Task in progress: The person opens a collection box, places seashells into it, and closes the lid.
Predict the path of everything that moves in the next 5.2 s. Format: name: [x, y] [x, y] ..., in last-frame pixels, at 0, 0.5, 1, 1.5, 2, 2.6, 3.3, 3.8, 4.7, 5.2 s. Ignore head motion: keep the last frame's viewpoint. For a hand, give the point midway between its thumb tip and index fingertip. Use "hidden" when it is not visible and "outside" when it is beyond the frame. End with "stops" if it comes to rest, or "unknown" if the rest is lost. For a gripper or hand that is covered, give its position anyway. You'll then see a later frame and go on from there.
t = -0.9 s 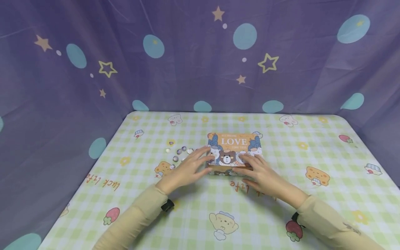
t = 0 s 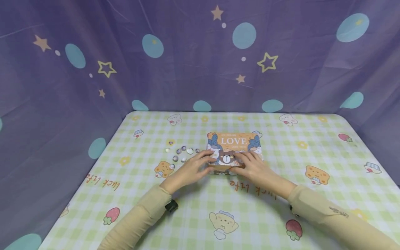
cartoon tin box with hinged lid: [234, 153] [234, 153] [234, 153] [234, 152] [235, 152] [234, 150] [235, 144] [235, 139] stops
left hand: [210, 165] [210, 164] [210, 165] [210, 164] [210, 161] [209, 148] [207, 120] [206, 108] [205, 114] [206, 118]
right hand: [230, 171] [229, 169] [230, 169] [231, 170] [232, 164] [233, 149] [248, 121] [255, 108] [253, 115] [251, 120]

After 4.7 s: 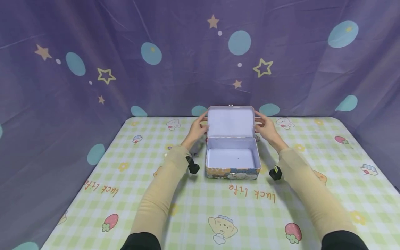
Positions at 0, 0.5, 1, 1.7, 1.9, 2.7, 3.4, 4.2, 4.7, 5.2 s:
left hand: [203, 118] [204, 123] [205, 124] [203, 125] [200, 128] [185, 147] [172, 161] [168, 171] stops
right hand: [250, 118] [249, 124] [248, 125] [253, 130] [254, 134] [252, 146] stops

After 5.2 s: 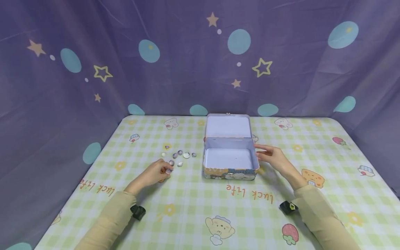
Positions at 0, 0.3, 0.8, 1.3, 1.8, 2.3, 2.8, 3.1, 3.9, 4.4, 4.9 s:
small purple-grey seashell: [168, 171] [168, 171] [168, 172] [172, 167] [185, 153] [200, 144] [214, 138] [222, 138] [237, 141] [229, 158] [229, 158]
left hand: [167, 172] [167, 172] [166, 173] [170, 169] [181, 154] [198, 145] [211, 139] [219, 140] [234, 142] [235, 142] [229, 143]

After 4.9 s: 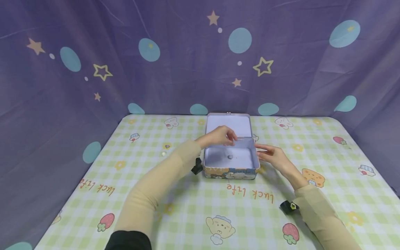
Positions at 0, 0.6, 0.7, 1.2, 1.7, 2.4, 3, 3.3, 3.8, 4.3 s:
left hand: [230, 143] [224, 145] [223, 145] [212, 145] [198, 148] [182, 159] [178, 163] stops

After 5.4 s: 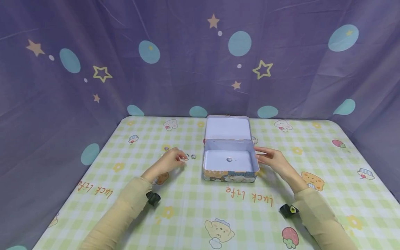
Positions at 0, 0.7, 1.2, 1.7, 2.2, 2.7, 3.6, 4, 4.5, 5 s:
small white seashell: [186, 160] [193, 149] [202, 143] [211, 142] [218, 143] [222, 144] [217, 156] stops
left hand: [182, 161] [189, 149] [199, 143] [208, 142] [214, 143] [218, 144] [217, 145] [213, 145] [198, 146] [177, 146]

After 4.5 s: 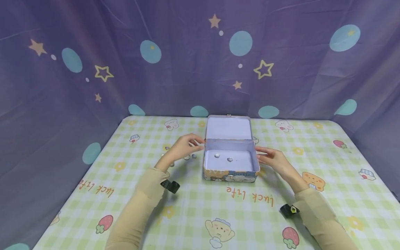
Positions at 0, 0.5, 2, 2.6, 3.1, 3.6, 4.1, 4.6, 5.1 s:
tiny cream-white seashell: [163, 155] [163, 155] [163, 155] [164, 155] [164, 155] [164, 155] [165, 156] [169, 151] [185, 146]
left hand: [199, 145] [177, 146] [161, 154] [161, 155] [161, 155] [161, 156] [161, 155] [166, 151] [182, 146]

